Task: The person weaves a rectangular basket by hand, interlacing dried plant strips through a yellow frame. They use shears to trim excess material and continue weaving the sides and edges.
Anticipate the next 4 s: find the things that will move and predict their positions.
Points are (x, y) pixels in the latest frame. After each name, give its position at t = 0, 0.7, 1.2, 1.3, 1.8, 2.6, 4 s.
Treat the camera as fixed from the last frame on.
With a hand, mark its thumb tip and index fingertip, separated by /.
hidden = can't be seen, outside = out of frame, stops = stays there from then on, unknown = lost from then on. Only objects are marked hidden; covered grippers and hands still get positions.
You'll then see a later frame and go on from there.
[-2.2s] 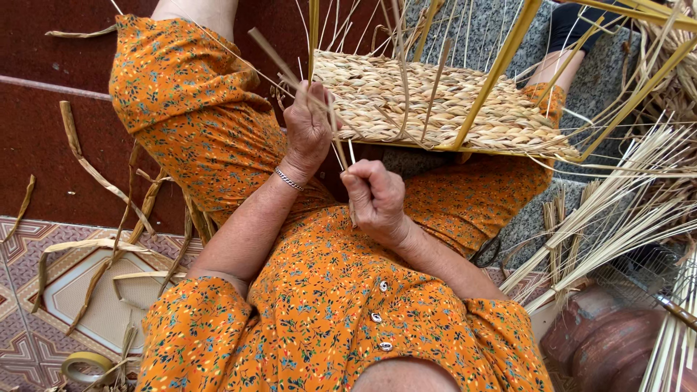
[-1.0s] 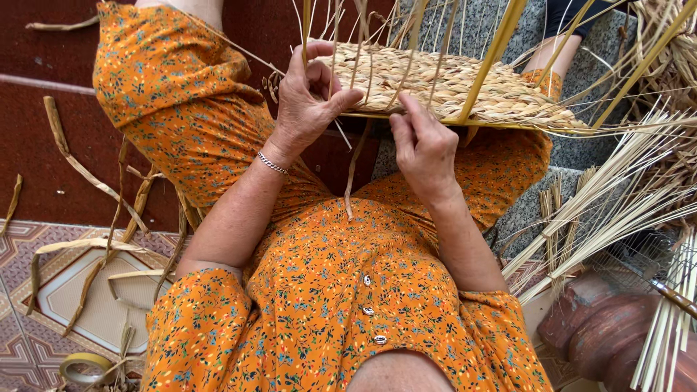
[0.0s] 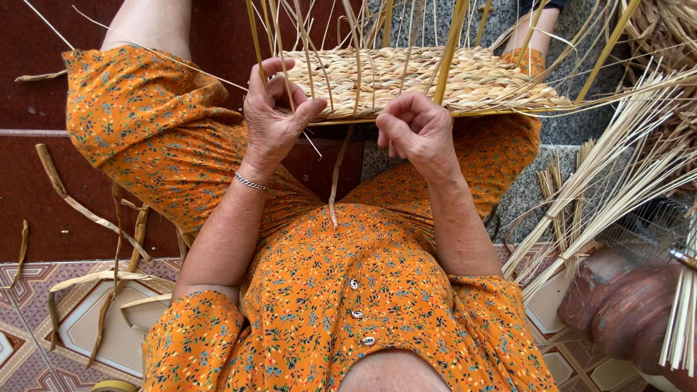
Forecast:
yellow basket frame with woven base: (414, 76) (418, 70) (429, 71) (430, 71) (430, 70) (431, 40) (440, 32)
thin pale reed strip: (405, 76) (393, 74) (395, 116) (402, 83) (404, 89) hidden hidden
left hand: (324, 99)/(290, 62) (291, 110)/(240, 84) (378, 129)/(392, 112) (378, 130)/(392, 114) (383, 122)/(389, 117) (405, 83)/(397, 70) (381, 23)/outside
right hand: (384, 121)/(387, 120) (424, 84)/(425, 86) (411, 118)/(411, 121) (403, 126)/(406, 128) (411, 134)/(412, 137) (460, 48)/(484, 26) (391, 61)/(399, 44)

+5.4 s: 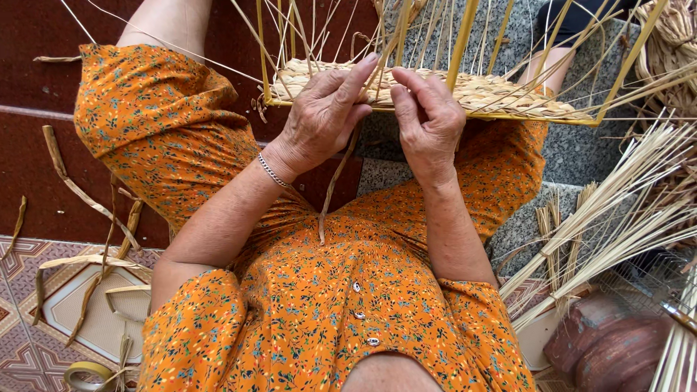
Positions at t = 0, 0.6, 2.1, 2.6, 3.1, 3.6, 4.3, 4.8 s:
yellow basket frame with woven base: (433, 78) (433, 85) (445, 75) (445, 63) (442, 63) (446, 68) (432, 60) (433, 56)
left hand: (370, 108)/(371, 58) (377, 120)/(384, 85) (378, 74)/(374, 16) (392, 34)/outside (356, 59)/(351, 53) (312, 58)/(314, 51) (309, 65)/(302, 66) (315, 74)/(307, 49)
right hand: (394, 87)/(397, 70) (428, 100)/(405, 106) (428, 13)/(407, 26) (405, 73)/(413, 60) (394, 68)/(397, 61) (396, 69)/(396, 69) (386, 73)/(391, 72) (386, 83)/(393, 84)

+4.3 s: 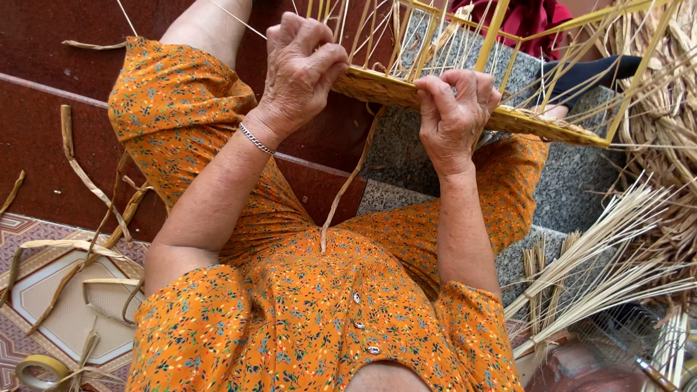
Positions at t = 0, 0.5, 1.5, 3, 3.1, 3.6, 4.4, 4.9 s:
yellow basket frame with woven base: (457, 78) (460, 74) (463, 72) (478, 87) (486, 88) (472, 84) (418, 52) (431, 54)
left hand: (344, 67)/(338, 66) (350, 76)/(348, 51) (371, 76)/(372, 52) (386, 80)/(385, 63) (389, 74)/(388, 54) (365, 22)/(333, 37) (290, 40)/(286, 29) (466, 167)/(529, 126)
right hand: (413, 86)/(418, 85) (412, 95)/(418, 96) (391, 52)/(386, 40) (412, 13)/(408, 8) (411, 33)/(429, 7) (580, 157)/(587, 156) (557, 149)/(563, 142) (548, 131)/(576, 117)

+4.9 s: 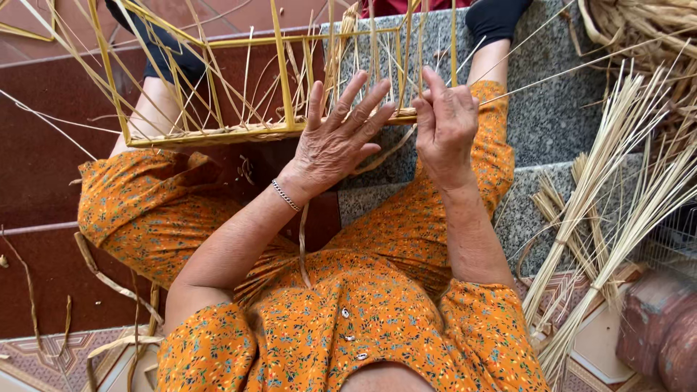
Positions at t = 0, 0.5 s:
right hand: (417, 95)/(427, 74) (416, 81)/(438, 59)

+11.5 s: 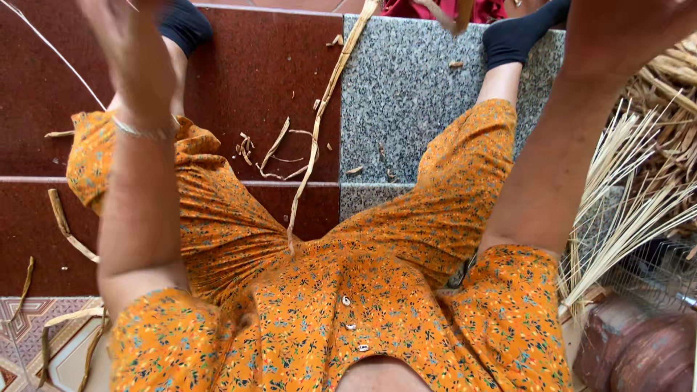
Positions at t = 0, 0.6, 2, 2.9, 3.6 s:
yellow basket frame with woven base: hidden (401, 103) (417, 104) (408, 99) (447, 107)
thick dried plant strip: hidden (434, 137) (444, 142) (630, 187) (620, 198)
left hand: (190, 4)/outside (274, 157)/(270, 151) (441, 129)/(432, 117) (446, 101)/(448, 105) (482, 47)/(480, 60)
right hand: outside (580, 100)/(526, 85) (460, 158)/(460, 165) outside (689, 192)/(659, 154)

